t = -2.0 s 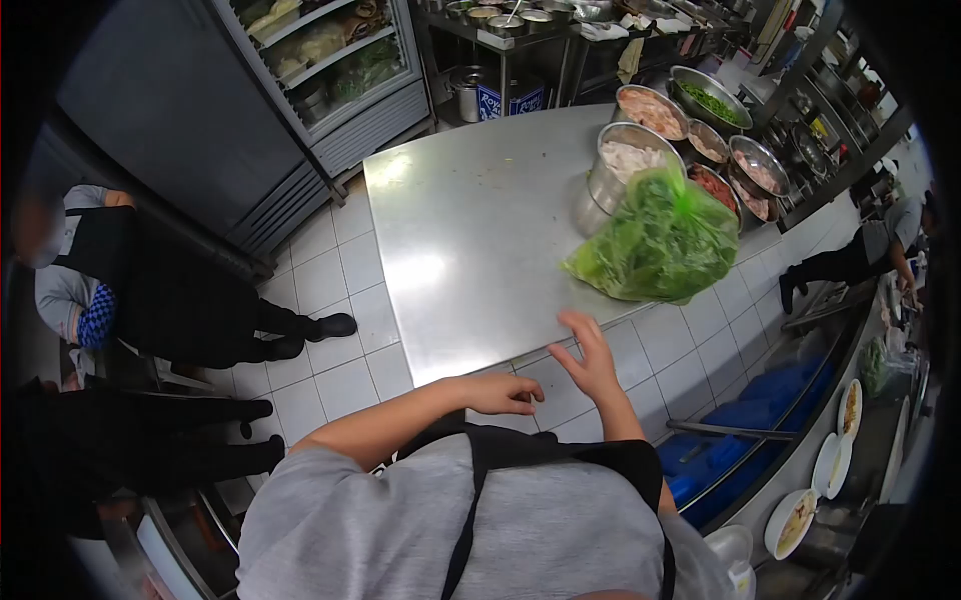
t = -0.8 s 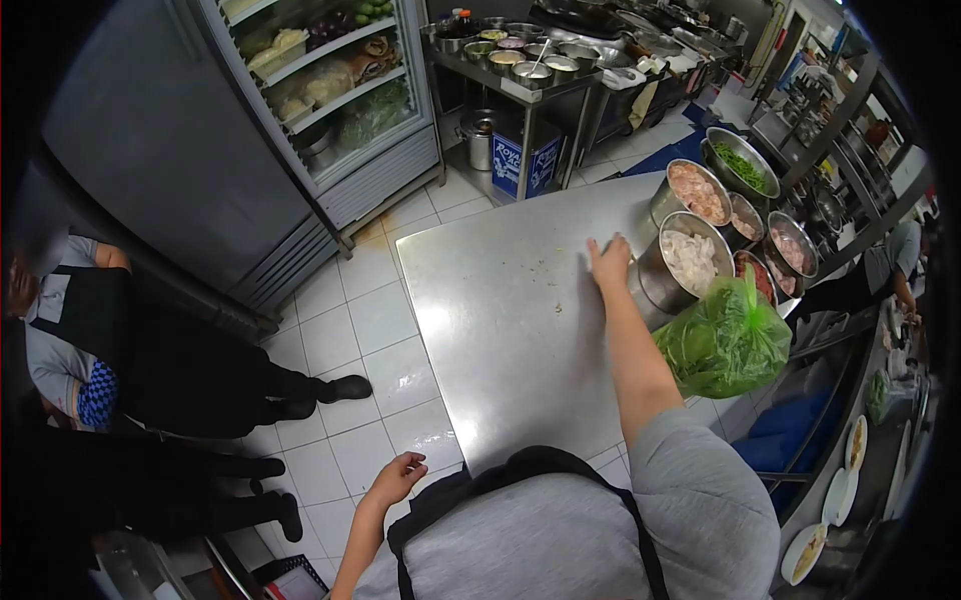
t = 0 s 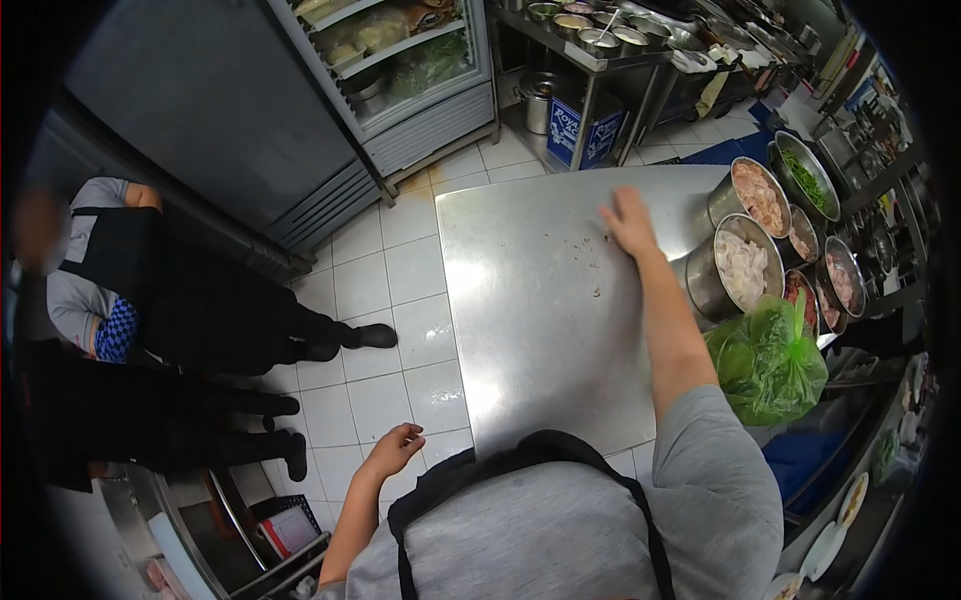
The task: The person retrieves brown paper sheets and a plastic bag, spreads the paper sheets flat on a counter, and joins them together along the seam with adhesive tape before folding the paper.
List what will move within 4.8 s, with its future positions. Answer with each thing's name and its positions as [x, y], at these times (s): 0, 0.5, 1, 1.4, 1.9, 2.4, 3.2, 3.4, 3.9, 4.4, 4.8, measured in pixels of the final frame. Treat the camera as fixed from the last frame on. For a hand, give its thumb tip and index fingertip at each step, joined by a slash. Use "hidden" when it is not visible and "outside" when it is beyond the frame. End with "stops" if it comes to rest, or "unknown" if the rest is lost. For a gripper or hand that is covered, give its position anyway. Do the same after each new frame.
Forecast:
small food crumbs: [587, 258] [587, 258] [587, 258] [523, 307] [450, 359] hidden hidden hidden hidden hidden hidden
left hand: [424, 441]/[419, 432] [422, 460]/[416, 453] [404, 387]/[419, 374] [413, 331]/[439, 310] [415, 350]/[434, 327] [396, 390]/[409, 389] outside outside outside outside outside
right hand: [605, 213]/[622, 192] [588, 197]/[596, 171] [593, 327]/[610, 280] [491, 353]/[501, 292] [425, 323]/[427, 293] [390, 365]/[384, 340] [388, 444]/[394, 438] [392, 467]/[397, 462] [405, 451]/[413, 441] [377, 464]/[384, 451] [337, 470]/[345, 459]

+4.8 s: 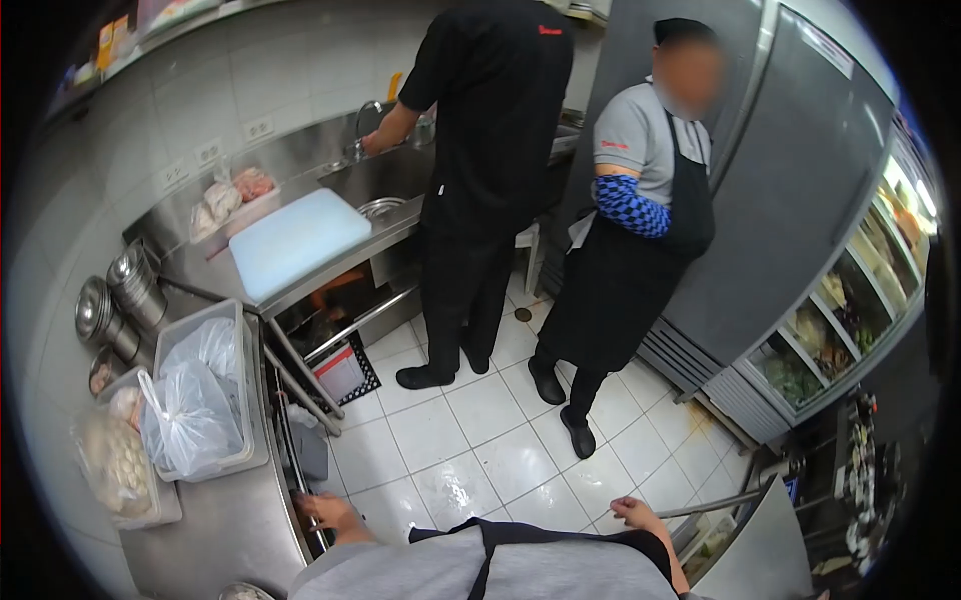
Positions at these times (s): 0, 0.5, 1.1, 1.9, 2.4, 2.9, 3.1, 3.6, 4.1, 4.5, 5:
green plastic bag of leafy vegetables: hidden hidden hidden hidden outside [801, 585] [809, 568] [769, 567] stops
left hand: [327, 492]/[305, 492] [619, 391]/[614, 414] [624, 435]/[598, 430] [818, 441]/[812, 462] [826, 518]/[821, 496] [791, 522]/[793, 507] [778, 512]/[778, 501] [748, 513]/[747, 510] [614, 496]/[618, 491] [557, 491]/[546, 489] [664, 485]/[659, 483]
right hand: [610, 504]/[613, 504] [666, 411]/[669, 389] [774, 421]/[766, 387] [744, 513]/[761, 502] unknown

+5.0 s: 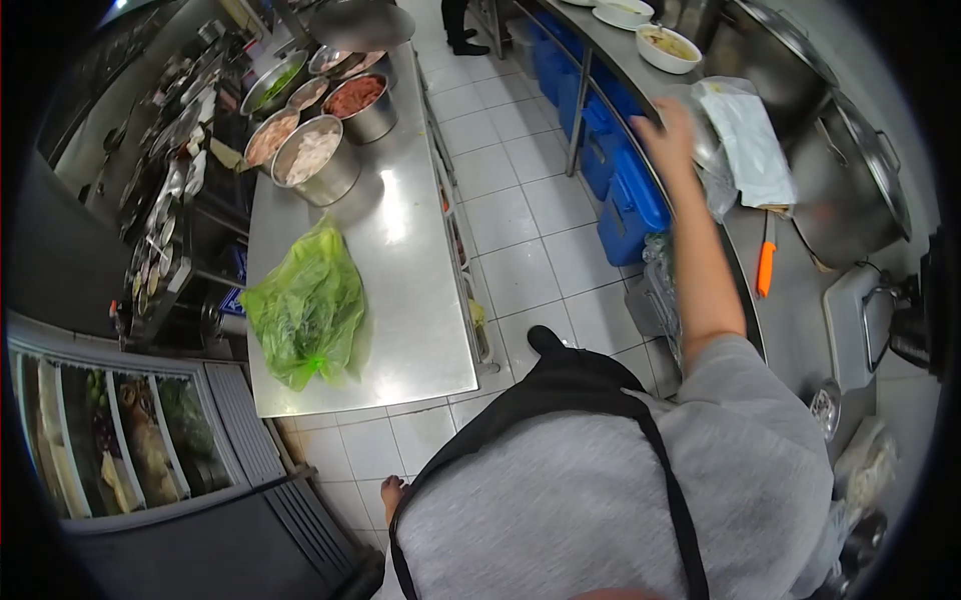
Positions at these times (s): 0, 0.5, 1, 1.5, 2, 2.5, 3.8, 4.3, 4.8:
green plastic bag of leafy vegetables: [306, 306] [306, 306] [306, 306] [306, 306] [306, 306] [306, 306] [218, 387] [156, 417] [156, 417]
clear plastic bag of white and brown papers: [743, 142] [746, 138] [753, 46] [258, 238] [341, 300] [310, 307] [189, 283] [224, 324] [222, 326]
left hand: [397, 470]/[399, 469] [464, 433]/[458, 433] [506, 468]/[502, 471] [466, 499]/[460, 494] [373, 537]/[374, 529] [253, 419]/[264, 402] [183, 338]/[195, 325] [231, 316]/[214, 288] [279, 334]/[266, 294]
right hand: [632, 123]/[648, 103] [712, 146]/[729, 115] [784, 78]/[783, 56] [392, 218]/[340, 212] [416, 253]/[428, 226] [352, 259]/[369, 246] [318, 322]/[320, 299] [335, 309]/[334, 282] [306, 286]/[317, 278]

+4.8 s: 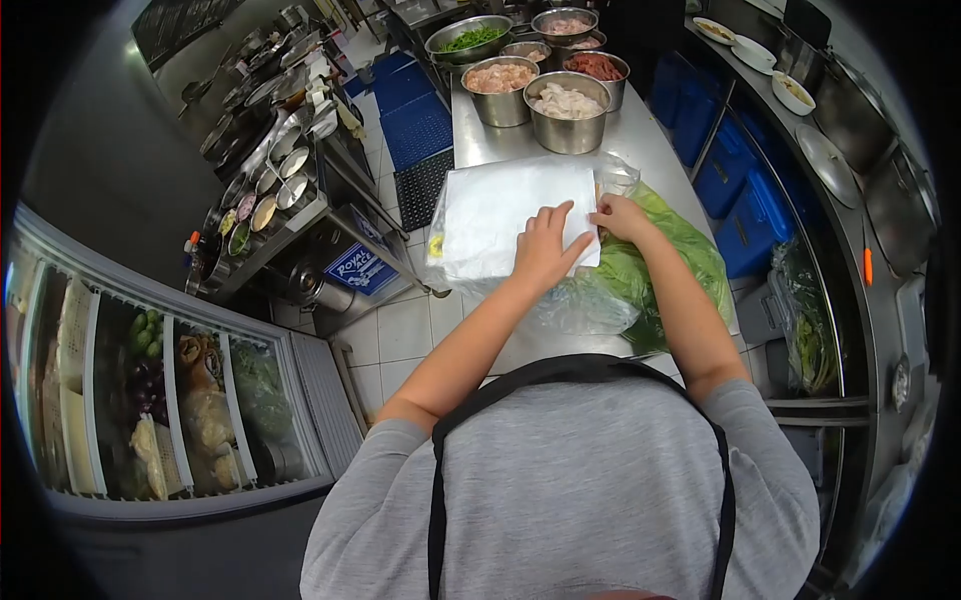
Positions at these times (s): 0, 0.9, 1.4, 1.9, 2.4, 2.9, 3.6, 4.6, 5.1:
clear plastic bag of white and brown papers: [521, 228] [527, 202] [523, 203] [521, 191] [553, 237] stops
brown paper sheet: hidden [579, 212] [606, 204] [658, 211] [734, 216] [681, 147] [565, 142] [559, 146] [759, 124]
left hand: [590, 256]/[572, 209] [540, 221]/[576, 204] [527, 181]/[532, 167] [536, 183]/[539, 168] [647, 240]/[652, 179] [596, 89]/[591, 82] [453, 115]/[465, 119] [439, 148]/[444, 151] [547, 186]/[531, 164]
right hand: [593, 218]/[603, 212] [584, 196]/[599, 176] [676, 202]/[675, 181] [747, 212]/[749, 209] [811, 251]/[808, 235] [779, 191]/[778, 187] [680, 165]/[680, 159] [693, 144]/[699, 164] [849, 227]/[846, 218]

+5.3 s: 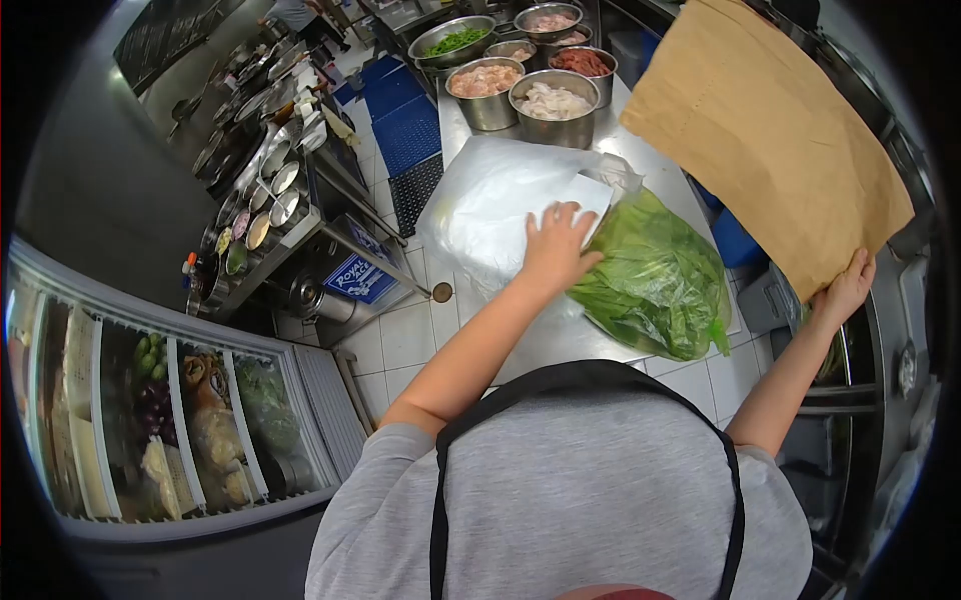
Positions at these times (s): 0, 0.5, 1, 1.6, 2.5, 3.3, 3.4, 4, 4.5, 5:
clear plastic bag of white and brown papers: [514, 213] [535, 203] [523, 195] [524, 195] [521, 183] [536, 198] [517, 270] stops
brown paper sheet: [769, 138] [760, 150] [751, 162] [752, 186] [760, 182] [762, 183] [769, 185] [767, 202] [785, 169] [579, 183]
brown paper sheet: hidden hidden hidden [571, 223] [502, 136] [560, 164] [586, 211] [562, 124] [529, 176] [541, 299]
left hand: [595, 258]/[590, 218] [527, 186]/[538, 176] [527, 200]/[530, 170] [552, 237]/[548, 219] [483, 133]/[479, 129] [546, 159]/[537, 155] [574, 189]/[564, 184] [490, 48]/[508, 53] [462, 220]/[464, 222] [507, 282]/[497, 274]

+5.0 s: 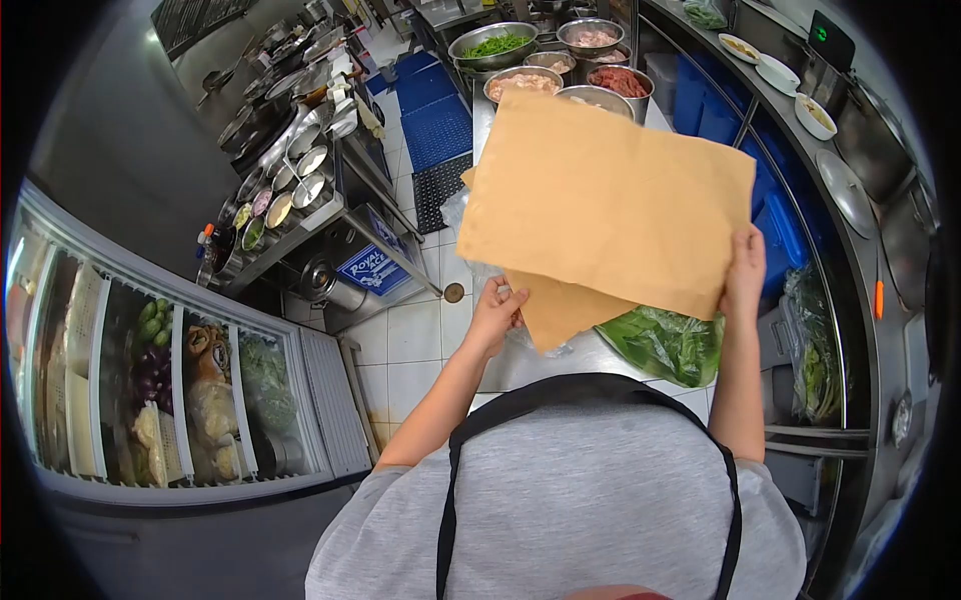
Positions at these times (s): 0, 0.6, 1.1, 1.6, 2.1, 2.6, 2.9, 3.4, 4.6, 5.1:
clear plastic bag of white and brown papers: [483, 282] [483, 282] [483, 282] [483, 282] [483, 282] [483, 282] [483, 282] [483, 282] [535, 177] [550, 212]
brown paper sheet: [608, 202] [548, 239] [561, 258] [573, 249] [577, 240] [559, 252] [535, 219] [778, 201] hidden [825, 254]
brown paper sheet: [559, 312] [559, 145] [561, 154] [521, 325] [521, 331] [502, 331] hidden hidden hidden hidden
left hand: [527, 291]/[518, 282] [470, 256]/[467, 239] [480, 274]/[479, 259] [492, 260]/[509, 263] [493, 266]/[514, 260] [500, 261]/[492, 239] [481, 250]/[478, 212] [563, 307]/[567, 251] [467, 133]/[459, 136] [509, 175]/[501, 175]
right hand: [740, 232]/[737, 221] [723, 269]/[740, 237] [724, 316]/[739, 283] [631, 223]/[641, 189] [654, 216]/[664, 212] [634, 241]/[647, 225] [623, 200]/[629, 185] [817, 241]/[822, 230] unknown

